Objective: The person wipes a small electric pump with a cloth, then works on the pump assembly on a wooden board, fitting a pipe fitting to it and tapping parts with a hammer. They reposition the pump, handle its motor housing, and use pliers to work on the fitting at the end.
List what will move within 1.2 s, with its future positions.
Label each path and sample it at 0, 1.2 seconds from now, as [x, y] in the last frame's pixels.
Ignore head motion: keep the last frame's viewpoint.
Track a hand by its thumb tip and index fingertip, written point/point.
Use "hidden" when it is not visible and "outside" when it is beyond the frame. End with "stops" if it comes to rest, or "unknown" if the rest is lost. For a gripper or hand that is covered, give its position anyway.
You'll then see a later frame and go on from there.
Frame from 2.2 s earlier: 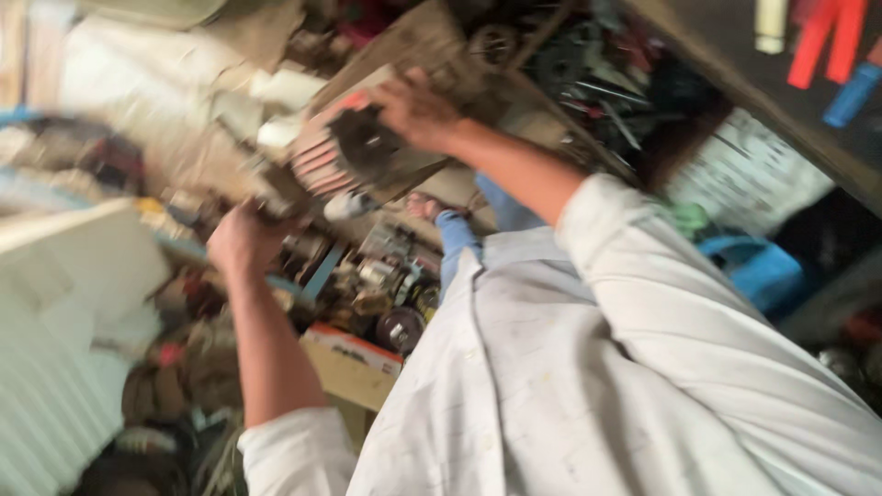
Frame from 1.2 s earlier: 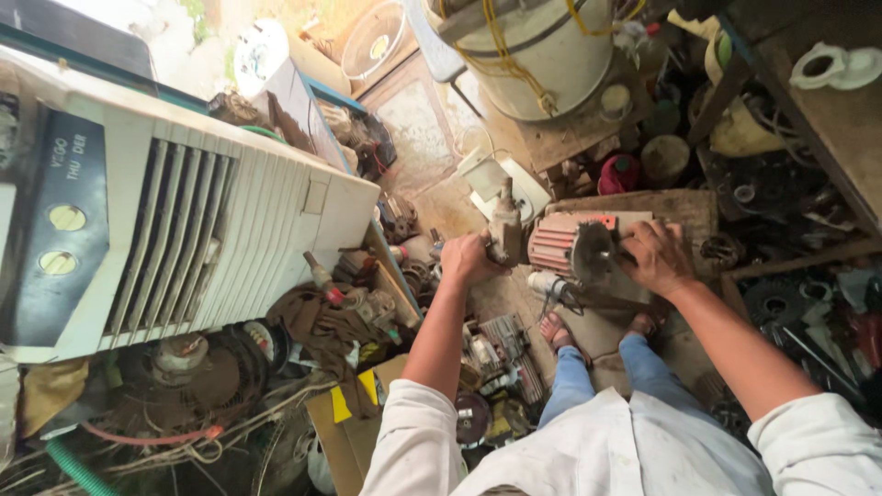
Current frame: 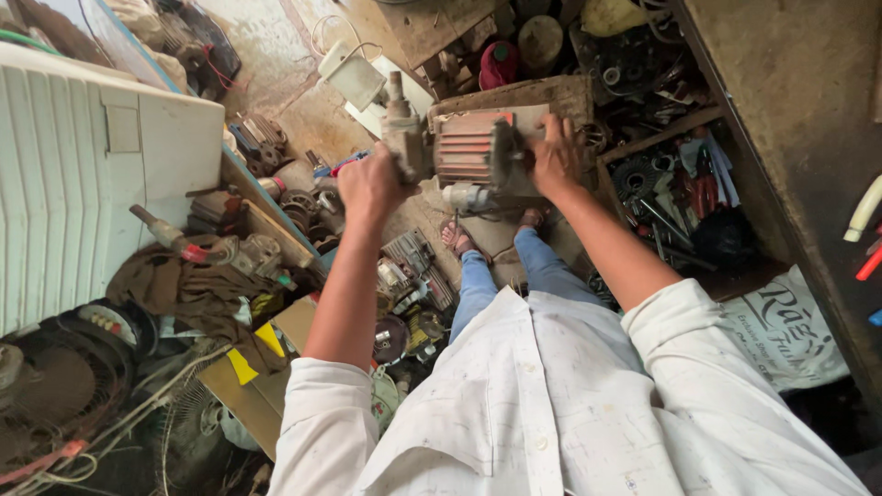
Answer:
small electric pump with red finned motor: [463, 146] [488, 153]
left hand: [418, 193]/[378, 155] [409, 152]/[434, 177]
right hand: [530, 159]/[528, 149] [525, 138]/[519, 133]

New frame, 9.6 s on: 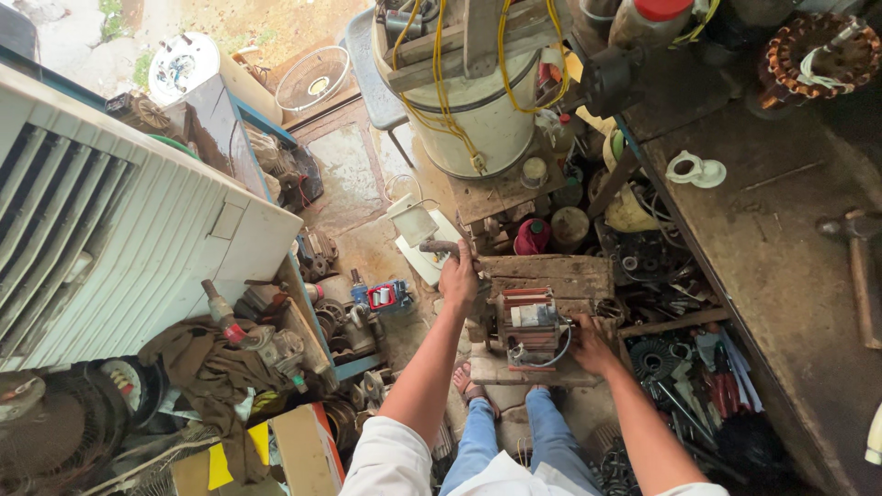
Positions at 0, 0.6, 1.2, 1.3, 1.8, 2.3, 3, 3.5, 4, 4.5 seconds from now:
small electric pump with red finned motor: [521, 317] [520, 318] [500, 323] [501, 324] [503, 329] [507, 341] [515, 332] [526, 335] stops
left hand: [462, 238]/[476, 257] [461, 239]/[475, 259] [434, 248]/[449, 263] [432, 248]/[446, 263] [402, 254]/[426, 264] [399, 269]/[426, 273] [400, 267]/[424, 288] [508, 346]/[494, 317] [548, 353]/[548, 307] [537, 335]/[539, 302]
right hand: [562, 341]/[562, 319] [562, 344]/[568, 309] [543, 351]/[545, 343] [543, 351]/[544, 343] [563, 346]/[578, 337] [558, 375]/[547, 374] [574, 394]/[576, 393] [582, 385]/[587, 383] [616, 396]/[624, 401] outside

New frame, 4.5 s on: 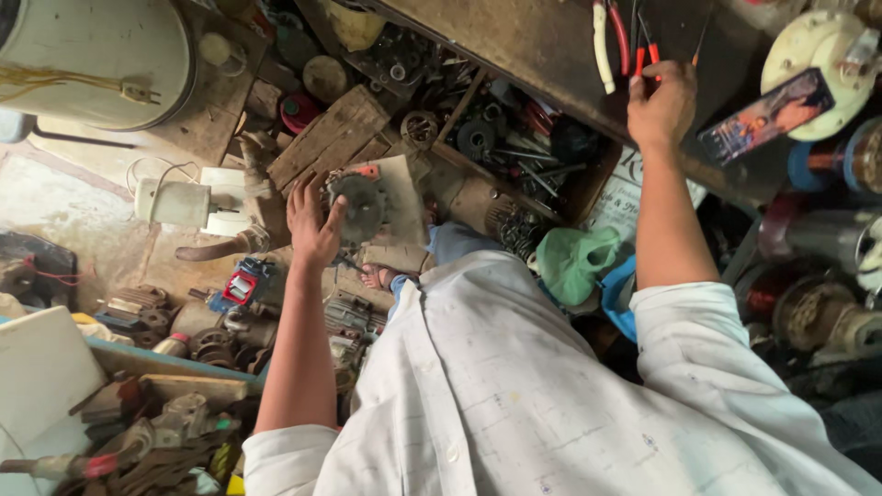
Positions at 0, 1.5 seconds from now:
small electric pump with red finned motor: [338, 207] [351, 195]
pliers with red and cream handles: [609, 30] [443, 183]
left hand: [345, 199]/[324, 171] [382, 205]/[324, 161]
right hand: [634, 80]/[648, 74] [478, 190]/[463, 176]

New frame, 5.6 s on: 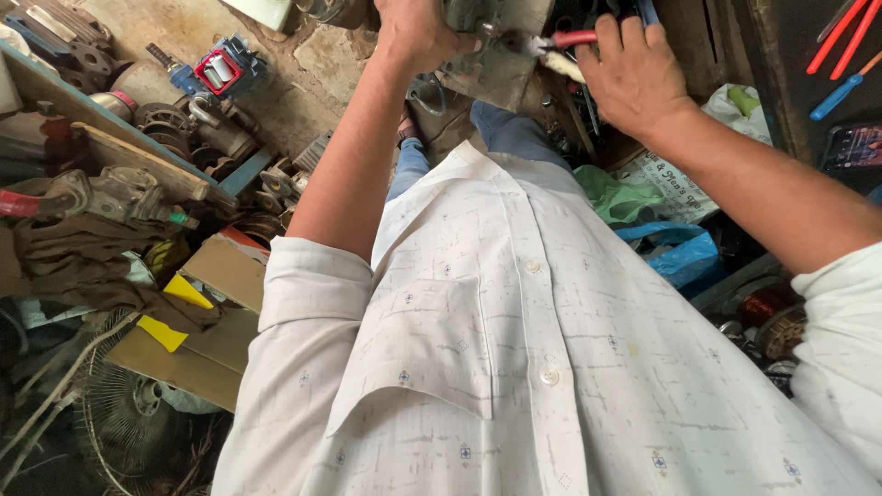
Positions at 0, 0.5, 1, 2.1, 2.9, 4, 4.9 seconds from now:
small electric pump with red finned motor: hidden [459, 3] outside outside outside outside outside
pliers with red and cream handles: [558, 48] outside outside hidden outside outside hidden
right hand: [604, 75]/[603, 60] [641, 49]/[653, 23] outside [488, 37]/[496, 23] [496, 45]/[501, 25] [527, 41]/[531, 16] [522, 20]/outside

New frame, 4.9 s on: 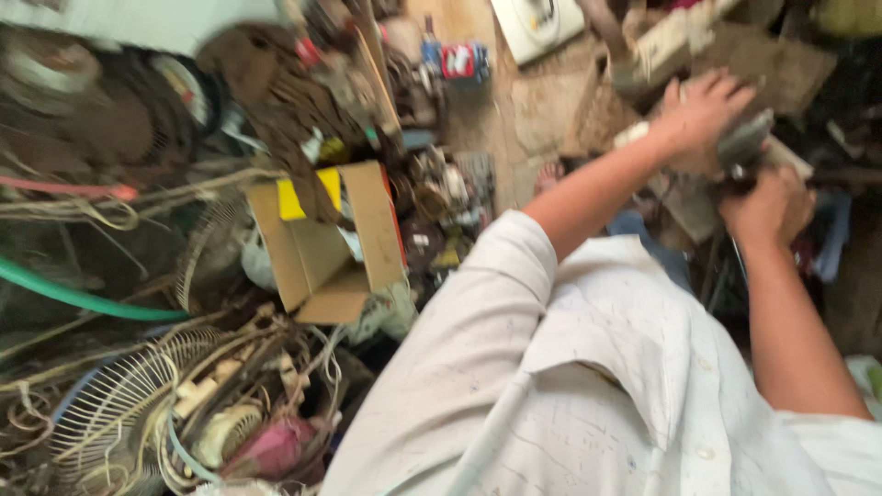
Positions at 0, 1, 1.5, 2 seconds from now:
small electric pump with red finned motor: [717, 131] [699, 120] [703, 115] [699, 121]
left hand: [715, 184]/[760, 85] [697, 166]/[736, 82] stops

